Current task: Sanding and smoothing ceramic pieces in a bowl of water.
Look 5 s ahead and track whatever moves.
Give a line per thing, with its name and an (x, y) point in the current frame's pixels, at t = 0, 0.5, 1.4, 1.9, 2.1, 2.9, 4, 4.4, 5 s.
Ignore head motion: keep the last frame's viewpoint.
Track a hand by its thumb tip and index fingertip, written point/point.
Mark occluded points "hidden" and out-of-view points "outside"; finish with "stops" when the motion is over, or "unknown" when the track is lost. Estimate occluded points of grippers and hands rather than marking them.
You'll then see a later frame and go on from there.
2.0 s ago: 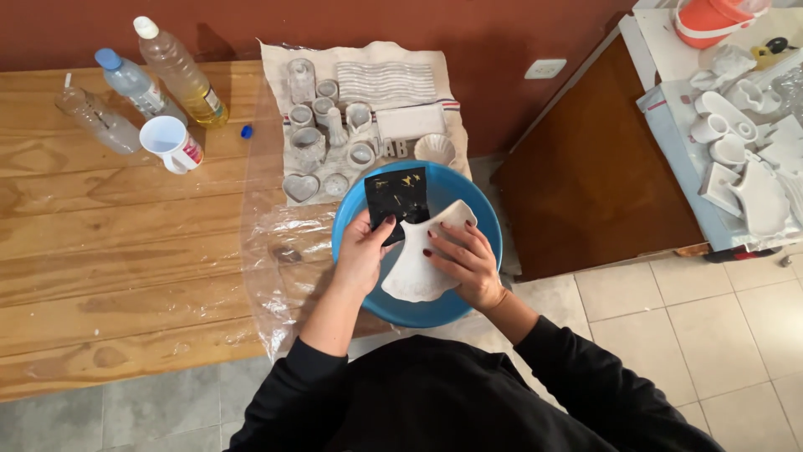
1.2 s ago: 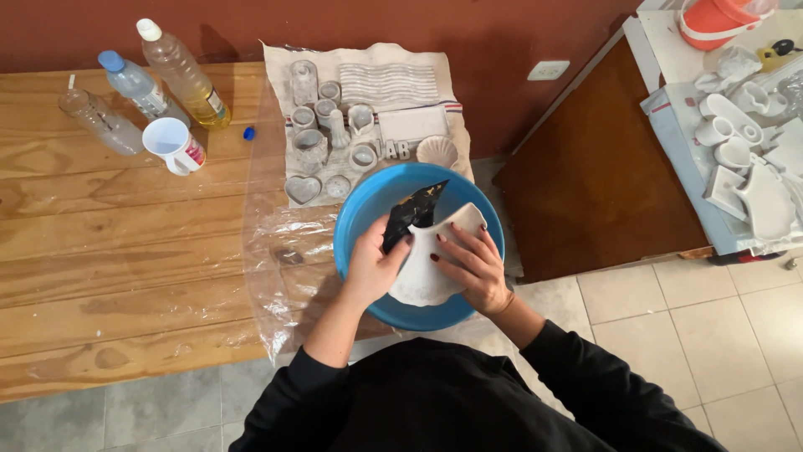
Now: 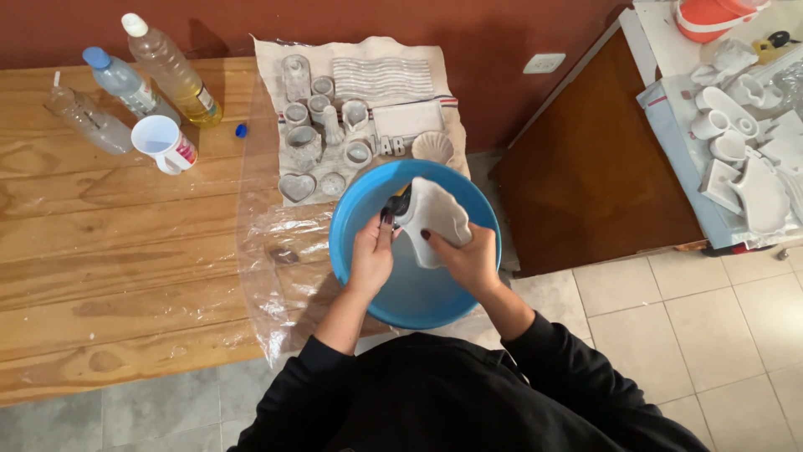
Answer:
white fan-shaped ceramic dish: (432, 221) (432, 221) (433, 221) (442, 215) (435, 222) (435, 246) (440, 249) (434, 244) (440, 243)
black and yellow sandpaper sheet: (397, 206) (398, 194) (397, 190) (401, 195) (398, 192) (409, 198) (415, 207) stops
left hand: (390, 217)/(399, 204) (389, 217)/(402, 212) (390, 215)/(403, 206) (391, 218)/(403, 210) (391, 217)/(403, 209) (389, 219)/(406, 212) (399, 235)/(408, 231) (393, 230)/(401, 222) (394, 231)/(401, 228)
right hand: (430, 233)/(433, 225) (431, 232)/(435, 223) (432, 233)/(435, 225) (434, 229)/(436, 223) (435, 231)/(438, 222) (449, 259)/(436, 248) (451, 260)/(438, 250) (448, 250)/(438, 233) (450, 255)/(439, 237)

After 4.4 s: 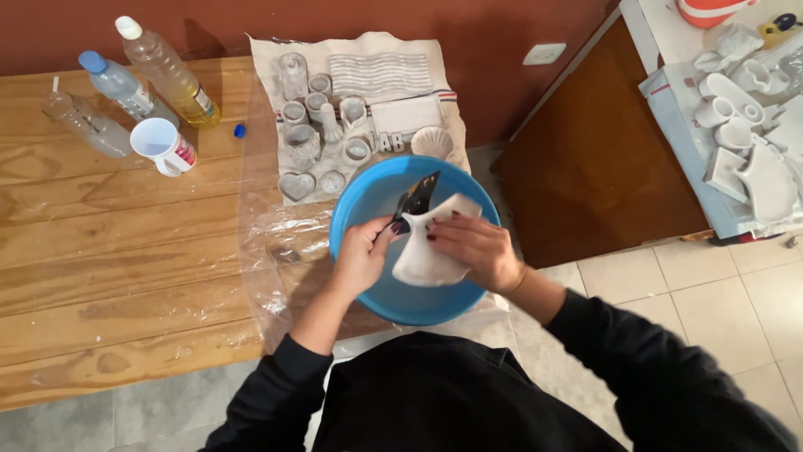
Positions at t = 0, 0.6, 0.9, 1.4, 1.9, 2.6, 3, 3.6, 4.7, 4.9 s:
white fan-shaped ceramic dish: (435, 241) (441, 240) (450, 217) (466, 210) (451, 243) (429, 254) (426, 256) (440, 248) (420, 236) (422, 224)
black and yellow sandpaper sheet: (417, 198) (416, 203) (407, 203) (403, 197) (398, 207) (403, 203) (404, 200) (398, 194) (377, 193) (375, 199)
left hand: (395, 227)/(403, 219) (396, 229)/(403, 225) (396, 229)/(405, 227) (390, 221)/(403, 215) (395, 228)/(397, 219) (390, 219)/(401, 220) (391, 218)/(401, 219) (394, 220)/(395, 224) (375, 223)/(373, 219) (373, 227)/(371, 224)
right hand: (450, 246)/(439, 230) (452, 252)/(440, 234) (449, 244)/(442, 227) (458, 232)/(458, 211) (455, 248)/(452, 231) (451, 267)/(433, 249) (448, 266)/(429, 248) (451, 260)/(437, 249) (415, 269)/(404, 229) (411, 247)/(415, 201)

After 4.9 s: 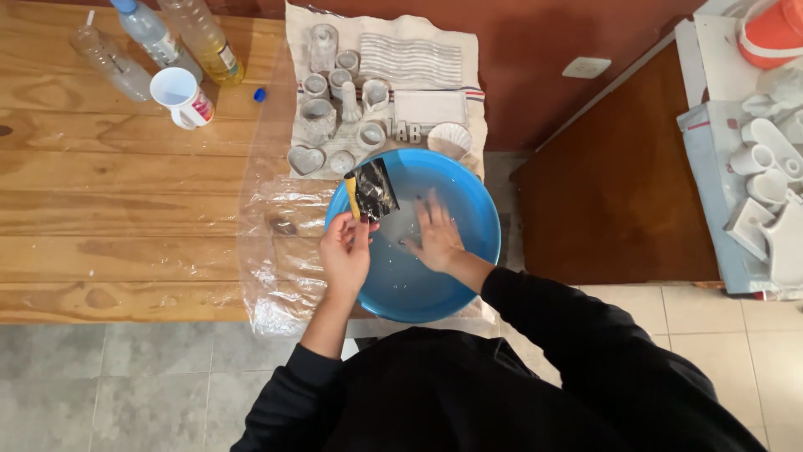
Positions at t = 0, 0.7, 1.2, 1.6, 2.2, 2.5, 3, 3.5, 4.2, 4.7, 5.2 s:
white fan-shaped ceramic dish: (418, 223) (408, 239) (402, 257) (403, 250) (405, 249) (406, 249) (408, 257) (403, 259) (403, 255) (398, 255) (408, 256)
black and yellow sandpaper sheet: (371, 191) (354, 200) (356, 200) (360, 199) (362, 197) (364, 199) (394, 208) (414, 211) (410, 212) (397, 217) (410, 223)
left hand: (365, 219)/(363, 215) (350, 230)/(350, 226) (351, 228)/(351, 224) (353, 227)/(353, 222) (355, 226)/(354, 222) (357, 228)/(357, 225) (371, 226)/(374, 221) (392, 248)/(387, 235) (401, 246)/(396, 240) (400, 241)/(395, 238) (407, 235)/(397, 240)
right hand: (403, 245)/(415, 198) (420, 227)/(414, 220) (404, 245)/(397, 239) (404, 231)/(395, 235) (414, 226)/(399, 233) (414, 227)/(398, 233) (413, 241)/(398, 230) (412, 229)/(404, 232) (422, 231)/(419, 217) (415, 235)/(412, 223) (417, 226)/(412, 212)

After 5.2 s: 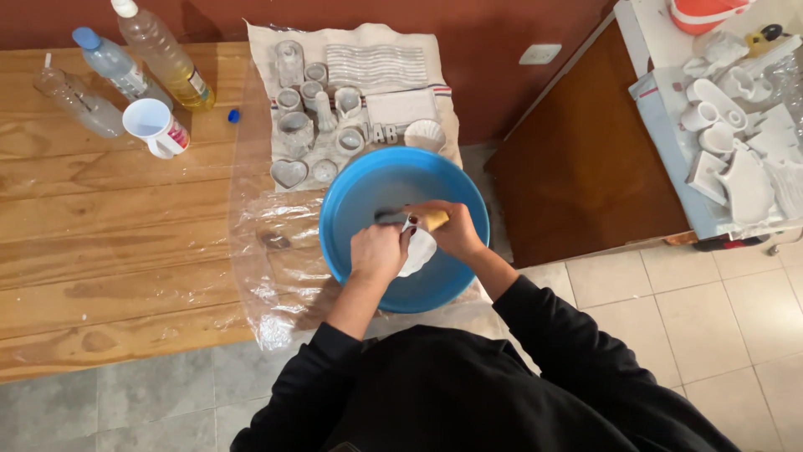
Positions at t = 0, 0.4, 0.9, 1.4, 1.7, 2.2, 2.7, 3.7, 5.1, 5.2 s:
white fan-shaped ceramic dish: (415, 250) (423, 239) (428, 233) (435, 246) (437, 230) (438, 222) (439, 219) (426, 229) (427, 220) (428, 222)
black and yellow sandpaper sheet: (412, 218) (407, 209) (408, 204) (410, 210) (446, 157) (417, 179) (432, 180) (447, 207) (433, 199) (436, 202)
left hand: (412, 230)/(402, 237) (415, 219)/(410, 227) (421, 217)/(418, 218) (419, 223)/(411, 225) (426, 220)/(414, 228) (429, 207)/(416, 216) (427, 212)/(418, 211) (420, 234)/(416, 221) stops
right hand: (419, 220)/(412, 208) (429, 208)/(419, 195) (433, 207)/(423, 195) (439, 201)/(429, 194) (447, 179)/(442, 175) (440, 170)/(437, 159) (452, 169)/(448, 158) (455, 206)/(447, 190) (450, 215)/(446, 189) (452, 216)/(445, 192)

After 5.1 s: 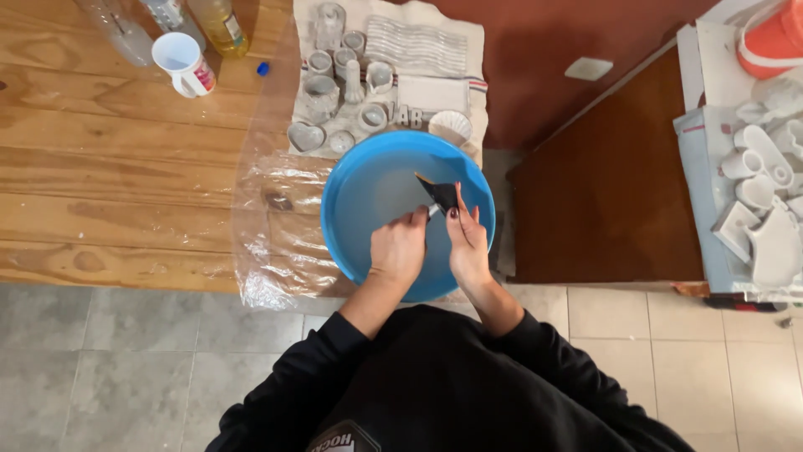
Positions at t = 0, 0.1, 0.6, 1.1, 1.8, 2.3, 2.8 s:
black and yellow sandpaper sheet: (439, 193) (441, 197) (440, 190) (439, 189) (446, 191) (448, 192) (472, 198)
left hand: (418, 229)/(423, 217) (416, 227)/(420, 216) (418, 226)/(421, 216) (420, 227)/(423, 217) (423, 225)/(424, 217) (425, 224)/(425, 217) (412, 204)/(406, 196)
right hand: (452, 214)/(454, 187) (454, 215)/(452, 189) (448, 211)/(438, 191) (447, 211)/(434, 189) (450, 217)/(440, 193) (449, 220)/(444, 193) (489, 199)/(485, 174)

